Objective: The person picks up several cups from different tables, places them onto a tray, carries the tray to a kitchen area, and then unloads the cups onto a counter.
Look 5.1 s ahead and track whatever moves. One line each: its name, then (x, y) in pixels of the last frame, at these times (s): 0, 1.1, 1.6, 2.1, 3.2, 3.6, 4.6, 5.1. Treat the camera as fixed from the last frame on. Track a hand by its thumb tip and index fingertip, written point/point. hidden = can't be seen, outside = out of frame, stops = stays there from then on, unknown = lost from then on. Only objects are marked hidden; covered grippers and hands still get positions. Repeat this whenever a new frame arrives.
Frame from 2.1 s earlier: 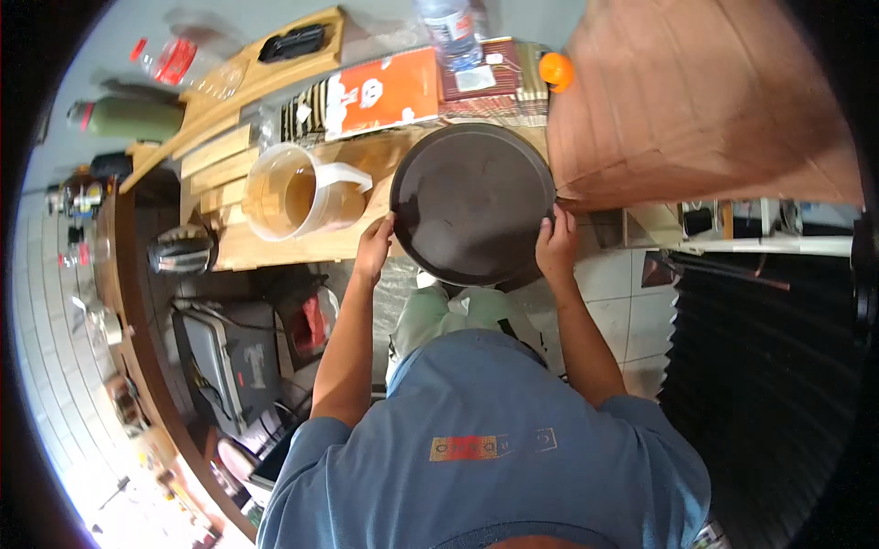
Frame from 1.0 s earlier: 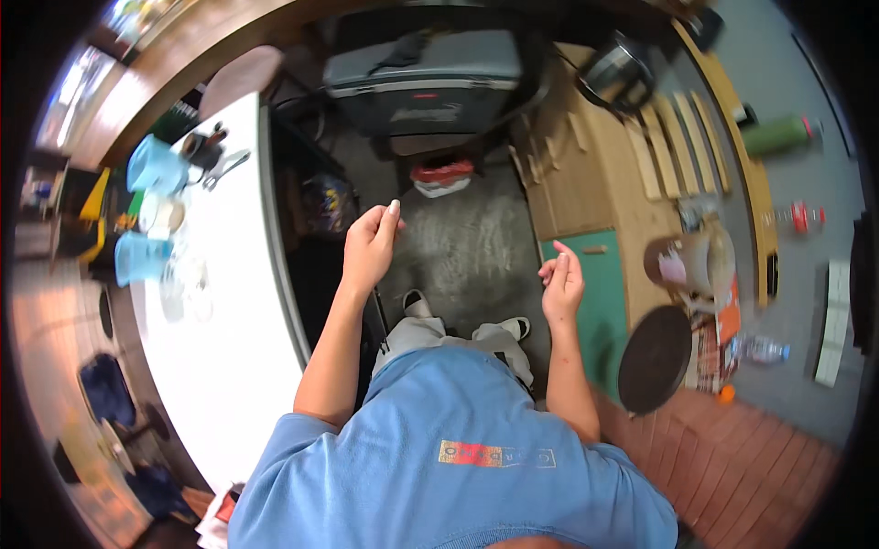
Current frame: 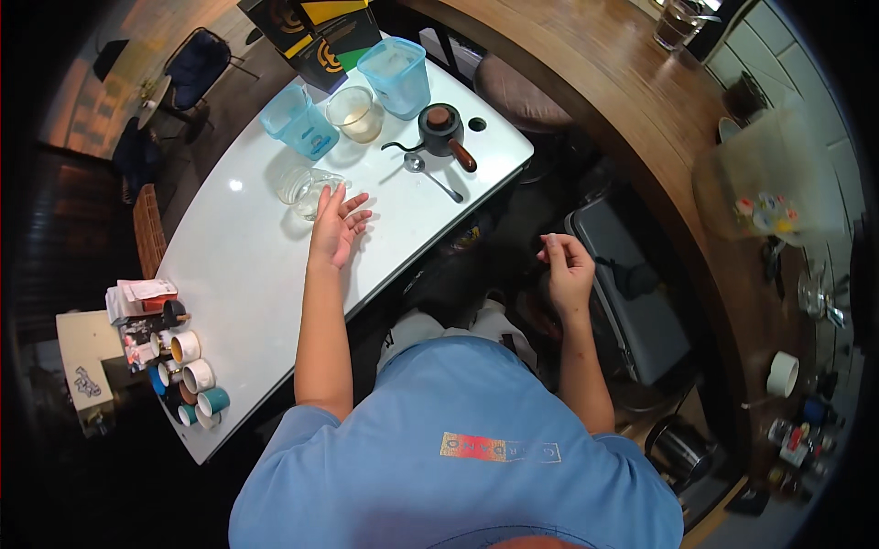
clear glass measuring jug: (308, 192) (344, 197) (337, 198) (337, 202) (337, 204) (336, 202) (320, 184) (335, 189)
long dark-handled spoon: hidden hidden (317, 102) (315, 106) (308, 92) (312, 79) (405, 48) (411, 62)
left hand: (343, 184)/(337, 181) (340, 224)/(345, 224) (333, 227)/(343, 229) (331, 232)/(341, 234) (326, 231)/(335, 234) (329, 225)/(339, 237) (318, 210)/(323, 232) (323, 216)/(330, 235)
right hand: (549, 235)/(542, 237) (482, 160)/(480, 158) (345, 104)/(362, 82) (319, 88)/(329, 87) (322, 68)/(327, 70) (354, 43)/(346, 52) (475, 39)/(462, 36) (423, 42)/(426, 43)

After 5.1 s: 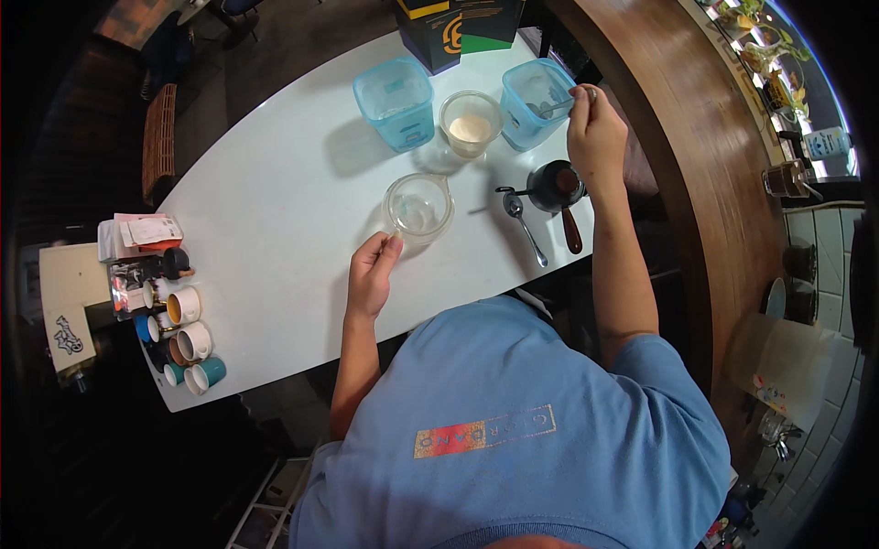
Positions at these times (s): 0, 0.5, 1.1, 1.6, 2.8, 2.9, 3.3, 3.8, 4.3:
long dark-handled spoon: (560, 106) (557, 102) (598, 99) (545, 157) (558, 106) (565, 105) (592, 97) (523, 163) (466, 81)
left hand: (395, 234)/(395, 256) (399, 242)/(399, 263) (397, 235)/(399, 259) (410, 216)/(407, 242) (390, 249)/(399, 261) (390, 247)/(399, 261) (394, 237)/(400, 256) (410, 220)/(408, 245) (383, 247)/(390, 263)
right hand: (580, 88)/(578, 85) (569, 87)/(564, 87) (645, 96)/(629, 93) (627, 192)/(609, 175) (579, 86)/(574, 86) (588, 87)/(582, 87) (645, 94)/(632, 90) (615, 190)/(597, 182) (529, 80)/(516, 69)

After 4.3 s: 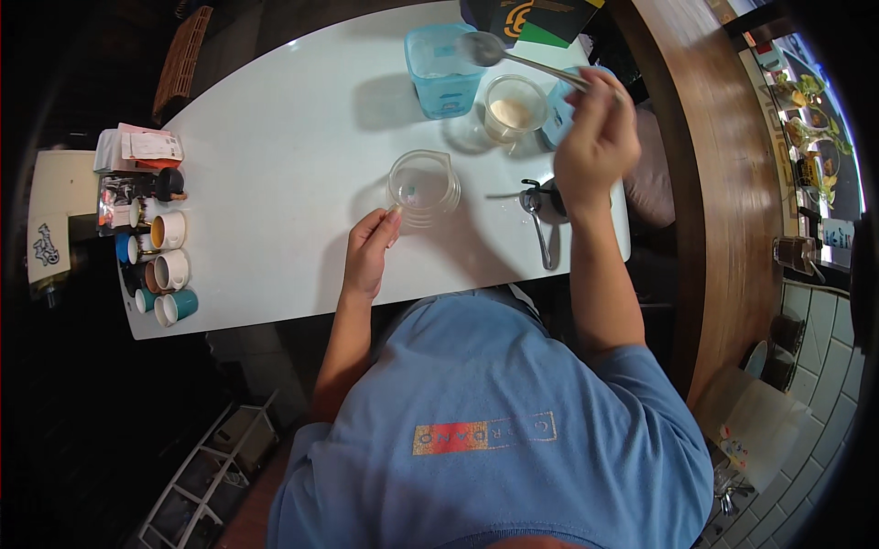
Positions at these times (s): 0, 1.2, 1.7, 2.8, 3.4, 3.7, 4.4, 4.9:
clear glass measuring jug: (424, 188) (383, 180) (400, 183) (386, 182) (394, 174) (389, 173) (388, 208) (446, 202)
long dark-handled spoon: (536, 66) (524, 47) (478, 55) (509, 51) (516, 54) (451, 134) (477, 71) (487, 65)
left hand: (394, 210)/(397, 228) (360, 203)/(361, 227) (373, 201)/(371, 230) (363, 199)/(364, 225) (369, 191)/(371, 217) (367, 192)/(365, 218) (354, 235)/(348, 256) (406, 218)/(405, 232)
right hand: (595, 85)/(585, 70) (601, 40)/(579, 36) (513, 33)/(509, 35) (572, 37)/(557, 38) (600, 64)/(579, 55) (536, 175)/(530, 172) (489, 53)/(496, 57) (596, 133)/(608, 127)

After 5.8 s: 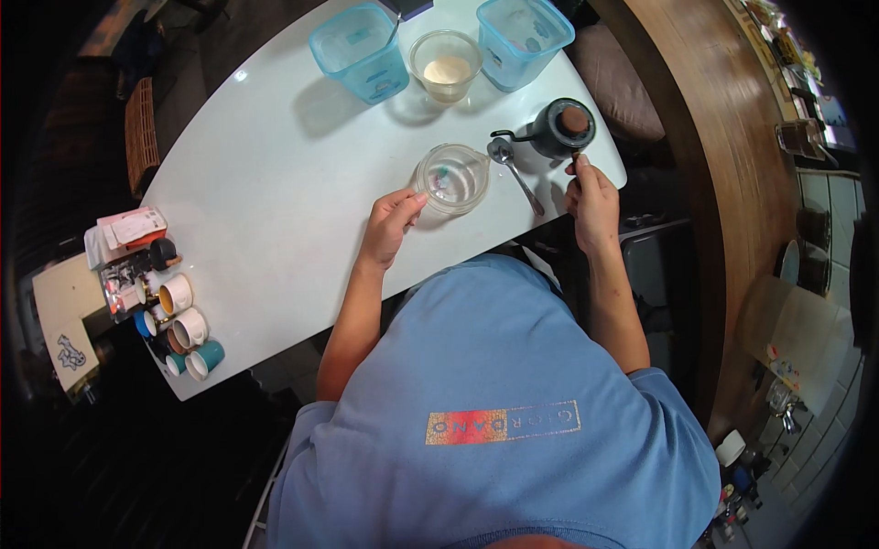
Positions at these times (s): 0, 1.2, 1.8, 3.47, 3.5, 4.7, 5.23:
clear glass measuring jug: (452, 181) (475, 179) (476, 173) (490, 180) (490, 181) (479, 202) (475, 182)
black gooseneck kettle with wooden handle: (563, 129) (566, 117) (582, 123) (609, 130) (609, 130) hidden hidden
left hand: (420, 192)/(418, 214) (440, 201)/(445, 222) (442, 197)/(449, 221) (456, 203)/(456, 227) (456, 203)/(456, 227) (449, 216)/(448, 244) (451, 208)/(455, 232)
right hand: (584, 154)/(567, 169) (599, 152)/(578, 166) (617, 158)/(595, 175) (637, 164)/(613, 174) (637, 164)/(613, 174) unknown

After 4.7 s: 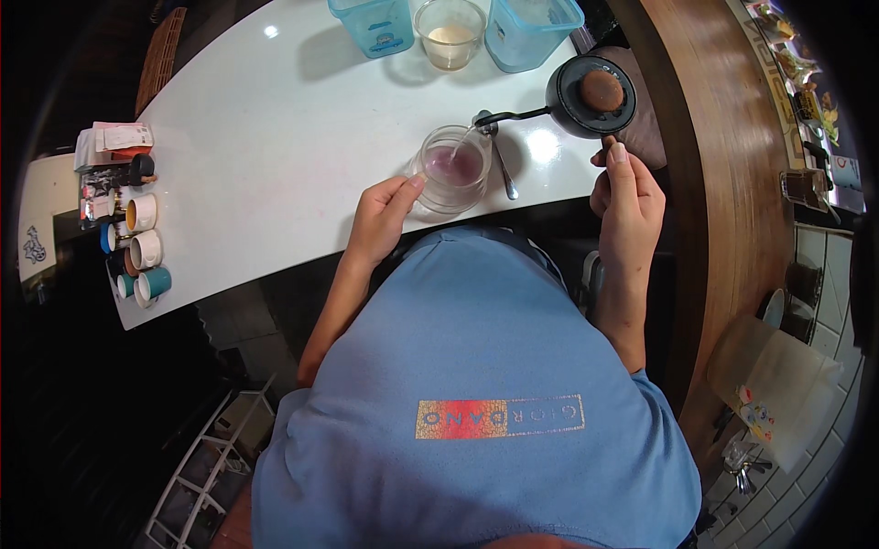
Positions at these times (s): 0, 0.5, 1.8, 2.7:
clear glass measuring jug: (452, 169) (453, 147) (454, 152) (479, 166)
black gooseneck kettle with wooden handle: hidden hidden (599, 108) (617, 106)
left hand: (417, 175)/(411, 207) (421, 168)/(421, 195) (423, 170)/(420, 202) (445, 179)/(439, 209)

